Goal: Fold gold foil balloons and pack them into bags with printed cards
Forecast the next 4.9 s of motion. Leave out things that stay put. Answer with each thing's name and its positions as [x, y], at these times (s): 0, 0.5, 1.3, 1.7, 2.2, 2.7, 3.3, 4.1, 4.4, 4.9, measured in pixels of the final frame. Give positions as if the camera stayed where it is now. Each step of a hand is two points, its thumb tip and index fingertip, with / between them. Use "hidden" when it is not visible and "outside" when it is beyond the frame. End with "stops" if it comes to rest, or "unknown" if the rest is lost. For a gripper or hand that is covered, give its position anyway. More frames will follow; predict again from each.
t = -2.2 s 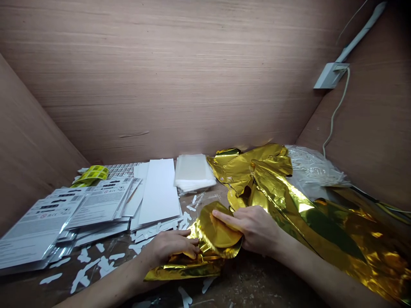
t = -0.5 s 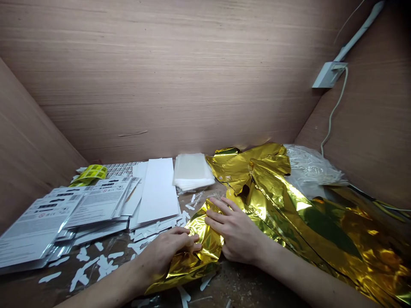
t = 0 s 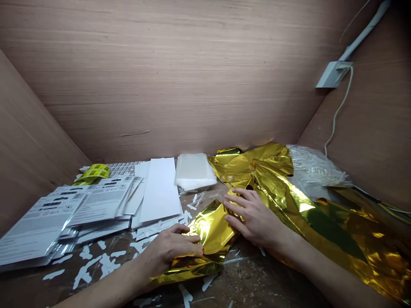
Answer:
gold foil balloon: [204, 241] [202, 243] [206, 256] [206, 256] [202, 264] [206, 257] [210, 257] [214, 253] [214, 254] [205, 251]
left hand: [193, 262]/[205, 255] [193, 265]/[203, 258] [202, 235]/[190, 255] [206, 243]/[201, 252] outside [207, 262]/[207, 260] [208, 251]/[214, 246] [210, 272]/[226, 251] [210, 271]/[226, 256] [197, 245]/[203, 242]
right hand: [228, 218]/[221, 210] [227, 238]/[215, 229] [221, 270]/[217, 266] [220, 272]/[214, 266] [221, 269]/[204, 259] [221, 268]/[208, 261] [222, 272]/[221, 267] [217, 235]/[223, 233] [218, 237]/[222, 241] [212, 241]/[207, 238]

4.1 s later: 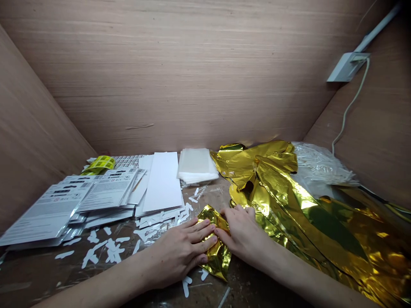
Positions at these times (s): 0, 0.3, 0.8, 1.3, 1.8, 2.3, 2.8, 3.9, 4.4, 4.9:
gold foil balloon: [214, 243] [213, 244] [204, 240] [202, 238] [201, 238] [202, 235] [202, 240] [204, 230] [217, 209] [211, 226]
white printed folding card: [164, 181] [164, 181] [164, 181] [164, 181] [164, 181] [164, 181] [164, 181] [162, 177] [154, 166] [196, 232]
left hand: [209, 259]/[225, 241] [209, 259]/[225, 246] [197, 235]/[203, 232] [198, 231]/[206, 227] [190, 234]/[204, 228] [192, 263]/[211, 242] [193, 252]/[212, 246] [158, 202]/[158, 210] [143, 183]/[146, 180] [207, 294]/[202, 292]
right hand: [217, 226]/[223, 226] [218, 228]/[221, 232] [212, 231]/[207, 229] [208, 243]/[202, 238] [215, 260]/[212, 263] [228, 250]/[216, 253] [218, 239]/[198, 238] [221, 238]/[208, 236] [237, 221]/[220, 215] [230, 236]/[215, 230]

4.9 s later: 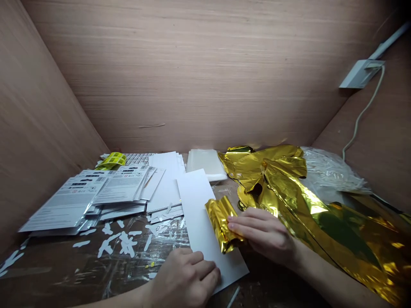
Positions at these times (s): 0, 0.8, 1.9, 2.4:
gold foil balloon: [223, 223] [214, 251] stops
white printed folding card: [207, 229] [202, 216] [200, 215] [204, 218]
left hand: [220, 289]/[214, 287] [219, 300]/[212, 234] [217, 279]/[213, 236] [216, 281]/[212, 238]
right hand: [243, 234]/[228, 227] [226, 263]/[214, 257] [226, 269]/[205, 243] [210, 210]/[204, 194]

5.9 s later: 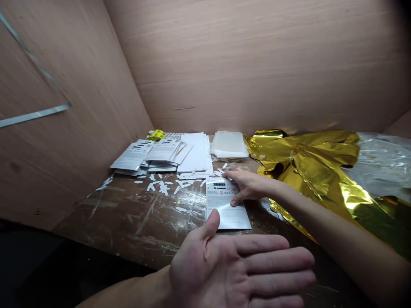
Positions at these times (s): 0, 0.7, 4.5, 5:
white printed folding card: [226, 205] hidden [228, 178] [235, 166]
left hand: [225, 213]/[303, 252] [225, 155]/[239, 163] unknown

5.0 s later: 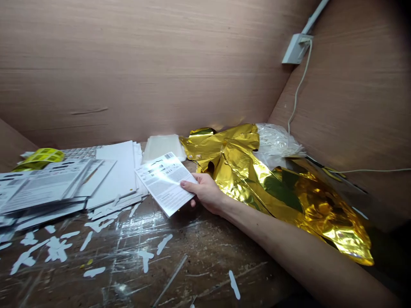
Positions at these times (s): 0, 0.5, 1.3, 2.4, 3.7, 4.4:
white printed folding card: [166, 183] [161, 207] [161, 218] [165, 207] [171, 220] [172, 203]
clear plastic bag: hidden hidden hidden [160, 150] [131, 174] [141, 177]
right hand: [177, 183]/[179, 186] [174, 202]/[177, 203] [173, 206]/[178, 209] [178, 200]/[178, 198] [179, 207]/[187, 208] [180, 187]/[182, 192]

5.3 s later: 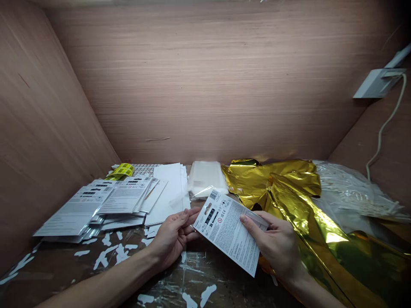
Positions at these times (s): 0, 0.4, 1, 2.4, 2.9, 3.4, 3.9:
white printed folding card: [231, 231] [220, 226] [211, 216] [204, 222] [213, 221] [216, 217] [212, 213]
clear plastic bag: [204, 206] [207, 212] [206, 214] [202, 221] [212, 220] [216, 217] [212, 213]
left hand: [192, 211]/[203, 209] [195, 216]/[198, 210] [201, 223]/[205, 216] [197, 222]/[201, 216] [187, 212]/[197, 216] unknown
right hand: [243, 219]/[243, 226] [237, 229]/[230, 221] [228, 230]/[230, 247] [223, 233]/[229, 254] [231, 229]/[238, 249] [238, 221]/[245, 241] [233, 224]/[237, 242]

